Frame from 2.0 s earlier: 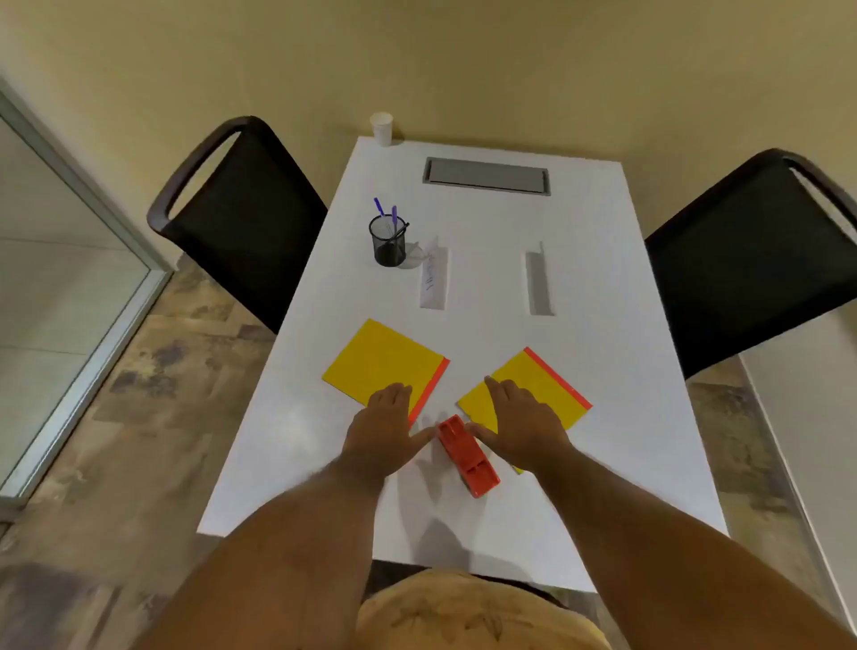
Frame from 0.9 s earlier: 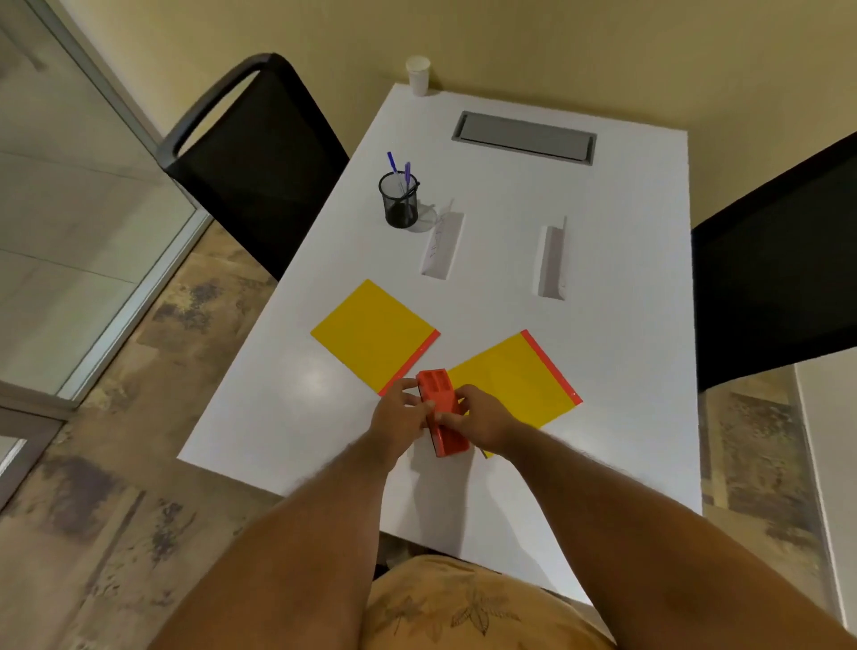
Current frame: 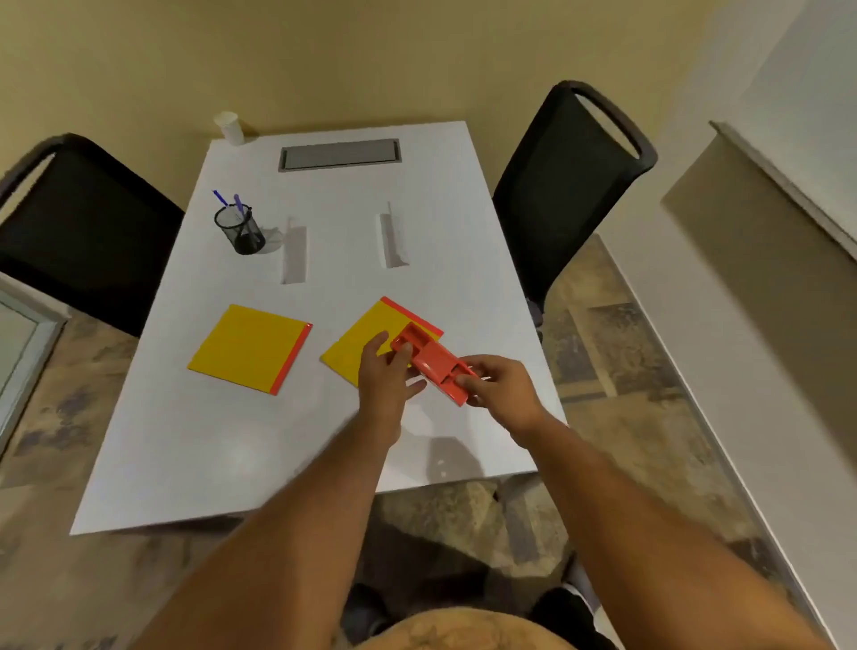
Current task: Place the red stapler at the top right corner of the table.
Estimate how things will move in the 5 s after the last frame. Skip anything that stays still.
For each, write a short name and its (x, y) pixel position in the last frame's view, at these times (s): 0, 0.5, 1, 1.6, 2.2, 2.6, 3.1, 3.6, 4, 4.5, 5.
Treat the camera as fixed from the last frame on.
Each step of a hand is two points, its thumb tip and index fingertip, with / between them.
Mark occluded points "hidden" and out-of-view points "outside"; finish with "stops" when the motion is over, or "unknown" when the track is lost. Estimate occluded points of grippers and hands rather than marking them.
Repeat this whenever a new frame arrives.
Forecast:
red stapler: (435, 362) (664, 311) (708, 201) (633, 76) (548, 73) (514, 63) (455, 94) (420, 123) stops
left hand: (409, 344)/(392, 335) (629, 299)/(608, 294) (672, 198)/(654, 197) (607, 77)/(591, 81) (560, 64)/(529, 77) (529, 51)/(505, 64) (472, 88)/(457, 91) (444, 124)/(431, 127) (444, 124)/(429, 125) (447, 122)/(430, 121) (455, 109)/(443, 120)
right hand: (459, 377)/(455, 366) (696, 325)/(689, 317) (725, 231)/(733, 200) (662, 94)/(662, 64) (582, 74)/(568, 57) (543, 66)/(538, 54) (475, 92)/(477, 77) (438, 115)/(438, 111) (437, 122)/(437, 116) (442, 112)/(439, 107) (458, 95)/(442, 90)

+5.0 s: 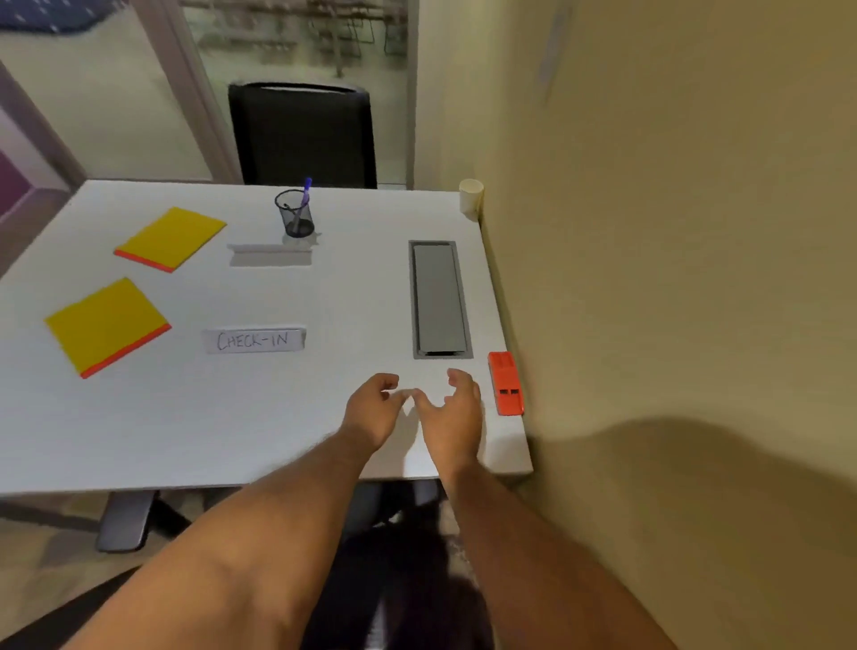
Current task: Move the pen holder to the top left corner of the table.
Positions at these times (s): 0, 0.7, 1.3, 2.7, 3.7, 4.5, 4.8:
left hand: (404, 392)/(396, 378) outside outside outside (111, 108)/(138, 98) (207, 117)/(241, 121) (228, 125)/(261, 130)
right hand: (415, 388)/(448, 369) (52, 420)/(105, 374) outside outside (117, 118)/(154, 126) (198, 114)/(200, 134) (217, 129)/(220, 144)

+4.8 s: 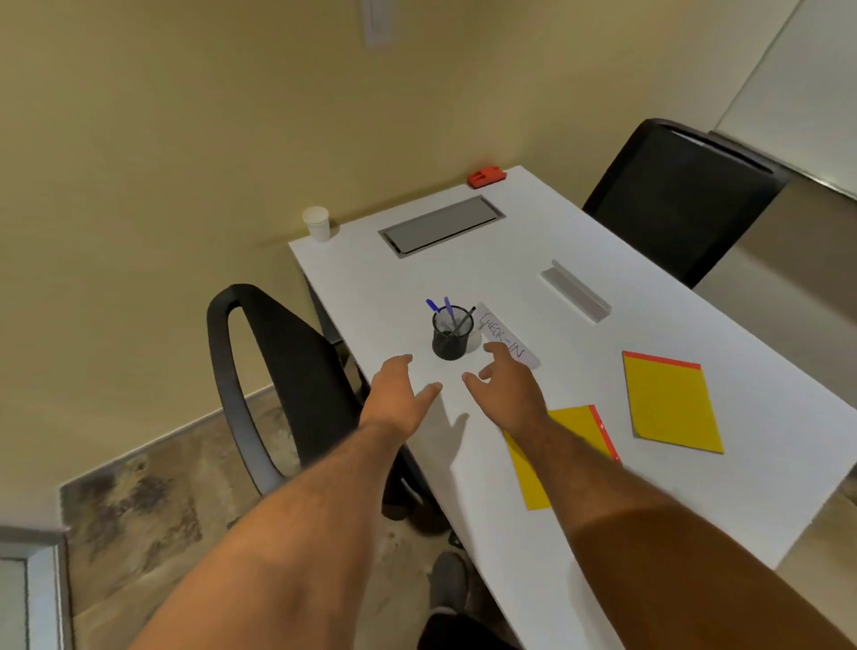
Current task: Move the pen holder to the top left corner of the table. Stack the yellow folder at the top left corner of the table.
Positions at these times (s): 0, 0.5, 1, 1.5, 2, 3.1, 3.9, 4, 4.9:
black mesh pen holder: (451, 334) (451, 329) (424, 314) (358, 262) (345, 230) (360, 204) (358, 211) stops
left hand: (438, 380)/(407, 354) (412, 330)/(389, 310) (397, 322)/(388, 290) (335, 268)/(342, 234) (323, 236)/(336, 200) (338, 187)/(350, 191) (352, 203)/(353, 207) (359, 206)/(358, 208) (463, 365)/(466, 349)
right hand: (464, 373)/(485, 350) (457, 338)/(459, 323) (420, 313)/(427, 312) (327, 255)/(362, 239) (311, 223)/(341, 208) (334, 190)/(355, 188) (354, 199)/(385, 200) (361, 206)/(389, 208) (484, 390)/(517, 398)

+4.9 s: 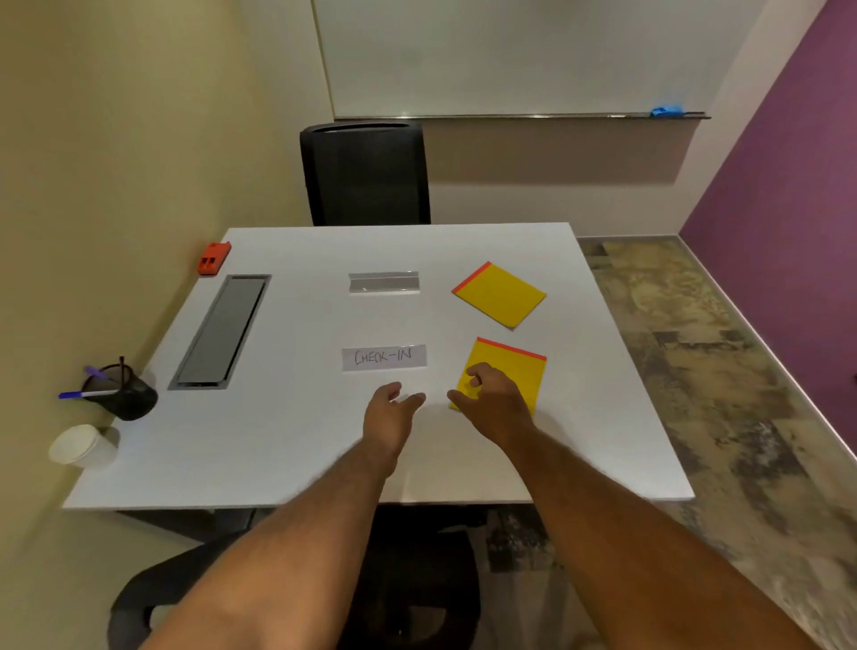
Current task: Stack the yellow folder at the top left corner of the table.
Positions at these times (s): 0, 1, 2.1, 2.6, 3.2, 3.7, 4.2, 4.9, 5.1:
yellow folder with red edge: (506, 375) (493, 387) (501, 395) (481, 344) (480, 316) (487, 318) (484, 311) (493, 332) (482, 348)
left hand: (424, 394)/(403, 384) (500, 367)/(477, 367) (490, 386)/(480, 388) (485, 330)/(486, 327) (500, 302)/(478, 313) (498, 301)/(491, 310) (499, 304)/(485, 309) (520, 316)/(510, 314) (524, 347)/(513, 348)
right hand: (453, 392)/(471, 374) (533, 355)/(537, 348) (531, 369)/(526, 348) (520, 304)/(511, 295) (514, 272)/(510, 273) (515, 278)/(517, 278) (514, 261)/(507, 262) (533, 291)/(520, 291) (527, 301)/(515, 301)

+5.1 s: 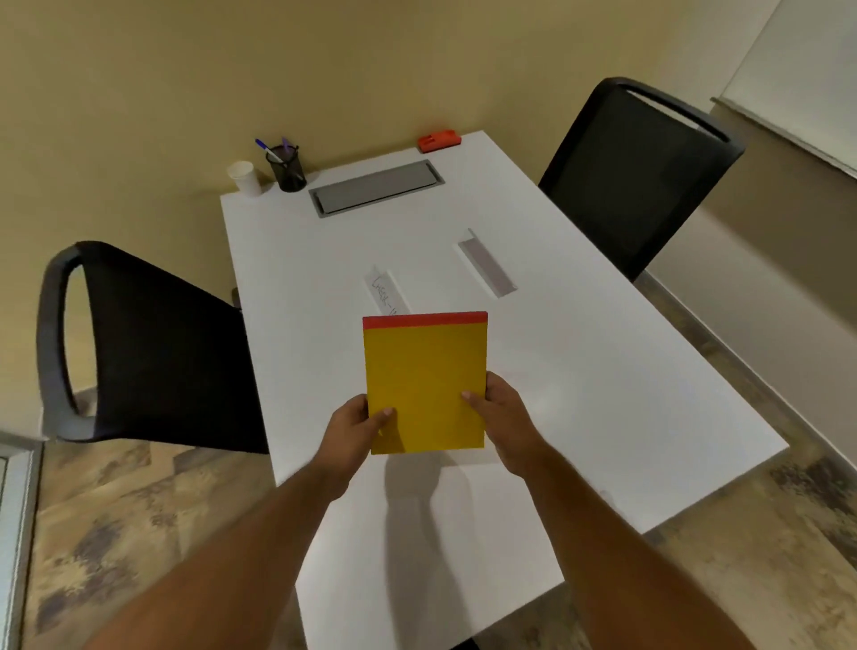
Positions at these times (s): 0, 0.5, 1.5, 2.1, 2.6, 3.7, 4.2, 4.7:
yellow folder with red edge: (426, 382) (302, 382) (189, 230) (251, 187) (290, 182) (381, 184) (380, 189) (365, 173)
left hand: (386, 404)/(387, 395) (181, 449)/(193, 438) (69, 237)/(82, 223) (162, 175)/(171, 172) (196, 148)/(213, 145) (331, 153)/(335, 153) (334, 156)/(342, 147) (301, 136)/(314, 129)
right hand: (466, 389)/(461, 375) (287, 464)/(288, 444) (151, 267)/(159, 259) (206, 204)/(204, 195) (214, 177)/(222, 172) (353, 173)/(358, 174) (347, 180)/(354, 185) (318, 161)/(345, 172)

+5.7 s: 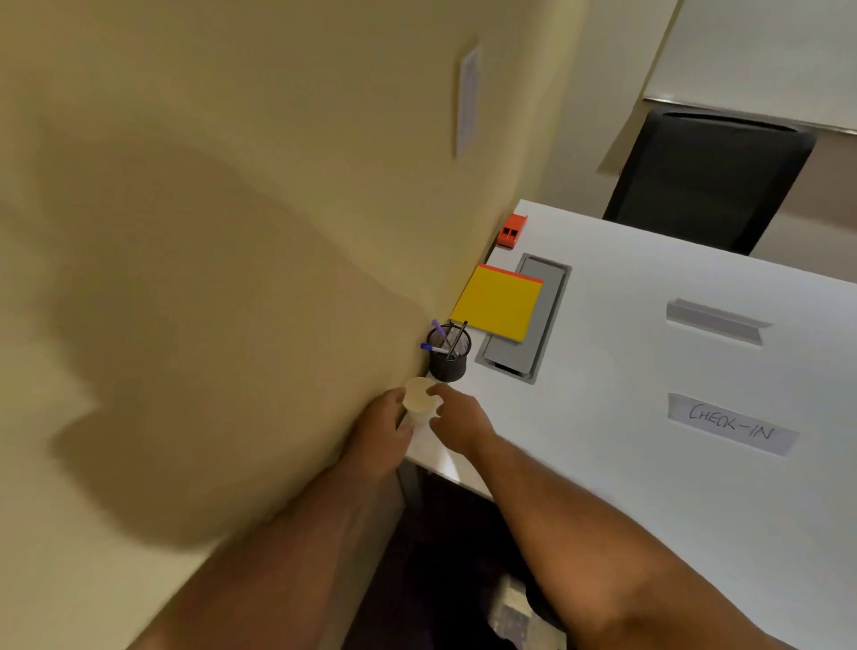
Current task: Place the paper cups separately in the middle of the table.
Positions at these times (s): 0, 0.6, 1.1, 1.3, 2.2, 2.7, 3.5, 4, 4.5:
white paper cup: (420, 403) (458, 408) (531, 437) (552, 437) (602, 493) (609, 494) (791, 558) outside outside
white paper cup: (420, 394) (458, 400) (549, 414) (576, 419) (626, 387) stops
left hand: (409, 425)/(403, 392) (422, 452)/(413, 414) (550, 481)/(530, 434) (563, 477)/(544, 428) (642, 523)/(619, 486) (654, 525)/(626, 487) outside/(820, 572) outside outside
right hand: (436, 418)/(433, 391) (467, 423)/(474, 422) (578, 447)/(571, 458) (613, 445)/(603, 461) (658, 418)/(652, 401) (671, 413)/(673, 388) outside outside outside

